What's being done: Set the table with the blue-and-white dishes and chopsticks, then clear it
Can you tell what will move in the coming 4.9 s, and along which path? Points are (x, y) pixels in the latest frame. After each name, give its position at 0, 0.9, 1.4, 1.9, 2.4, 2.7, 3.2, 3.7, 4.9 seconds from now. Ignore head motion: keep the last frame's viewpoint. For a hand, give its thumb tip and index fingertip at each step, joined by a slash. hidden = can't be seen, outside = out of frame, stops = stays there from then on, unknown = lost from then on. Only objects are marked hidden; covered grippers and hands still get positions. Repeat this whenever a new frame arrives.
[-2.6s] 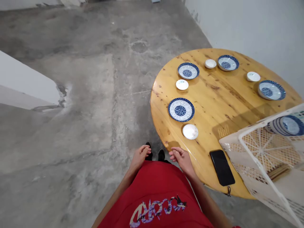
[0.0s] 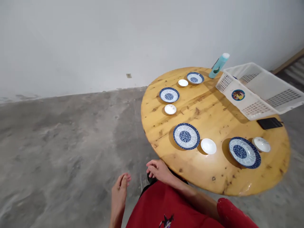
blue-and-white patterned plate: (195, 78) (195, 78) (195, 78) (195, 78) (195, 78) (195, 78) (195, 78) (194, 79) (165, 86)
blue-and-white patterned plate: (169, 95) (169, 95) (169, 95) (169, 95) (169, 95) (169, 95) (168, 96) (165, 90) hidden
left hand: (128, 174)/(129, 174) (111, 120)/(112, 125) (116, 97)/(118, 102) (124, 82)/(126, 87) (139, 75)/(139, 80) (150, 72)/(150, 76) (177, 69)/(176, 72) (190, 74)/(188, 76) (166, 80)/(164, 80)
right hand: (149, 169)/(146, 168) (129, 116)/(127, 116) (133, 105)/(132, 105) (130, 93)/(131, 95) (154, 94)/(153, 96) (159, 93)/(158, 97) (161, 94)/(160, 97) (159, 87)/(156, 91) (159, 87)/(157, 89)

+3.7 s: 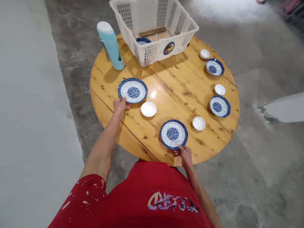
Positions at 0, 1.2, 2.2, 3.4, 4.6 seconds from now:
blue-and-white patterned plate: (133, 91) (178, 135) (173, 132) (180, 148) (247, 164)
left hand: (126, 96)/(127, 100) (167, 134)/(164, 139) (164, 130)/(158, 134) (171, 141)/(166, 144) (239, 159)/(233, 162)
right hand: (178, 144)/(178, 146) (192, 142)/(189, 145) (186, 140)/(186, 143) (189, 160)/(186, 161) (260, 174)/(254, 176)

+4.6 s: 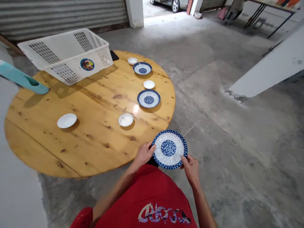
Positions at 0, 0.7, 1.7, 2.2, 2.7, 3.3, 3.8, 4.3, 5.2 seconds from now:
blue-and-white patterned plate: (169, 149) (155, 99) (148, 98) (147, 98) (147, 98) (169, 98) (199, 80) (180, 67) (144, 63)
left hand: (155, 145)/(151, 151) (145, 103)/(143, 107) (139, 101)/(139, 106) (139, 101)/(138, 107) (140, 101)/(142, 105) (160, 99)/(162, 103) (192, 81)/(192, 84) (175, 70)/(175, 73) (142, 67)/(145, 71)
right hand: (181, 156)/(180, 160) (166, 100)/(167, 104) (157, 95)/(160, 97) (156, 95)/(159, 96) (155, 95)/(157, 98) (178, 96)/(179, 100) (207, 77)/(208, 81) (186, 64)/(188, 67) (147, 58)/(149, 60)

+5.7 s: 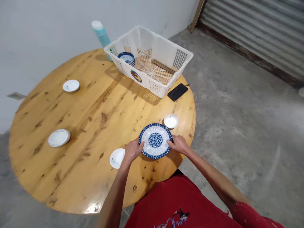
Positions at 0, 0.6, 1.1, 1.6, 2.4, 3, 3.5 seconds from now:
blue-and-white patterned plate: (156, 141) (155, 141) (155, 139) (166, 160) (236, 141) (213, 86) (175, 42)
left hand: (143, 142)/(142, 143) (143, 141)/(139, 142) (147, 140)/(146, 139) (156, 158)/(156, 153) (228, 138)/(220, 136) (204, 85)/(197, 91) (163, 48)/(168, 55)
right hand: (168, 141)/(171, 141) (167, 140)/(172, 139) (164, 141)/(165, 141) (180, 165)/(179, 165) (250, 142)/(244, 143) (223, 86)/(222, 89) (185, 44)/(185, 45)

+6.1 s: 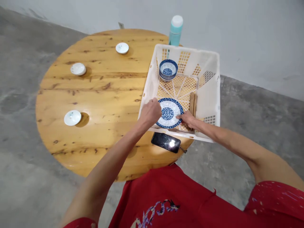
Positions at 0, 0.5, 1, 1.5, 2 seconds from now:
blue-and-white patterned plate: (169, 113) (165, 114) (164, 116) (159, 121) (159, 121)
right hand: (176, 118)/(178, 117) (176, 118)/(177, 117) (174, 118)/(176, 118) (178, 159)/(180, 147) (117, 187)/(121, 182)

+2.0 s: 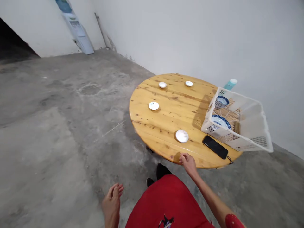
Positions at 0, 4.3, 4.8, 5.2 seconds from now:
left hand: (117, 186)/(118, 185) (165, 69)/(164, 72) (185, 80)/(183, 81) (186, 81)/(185, 83)

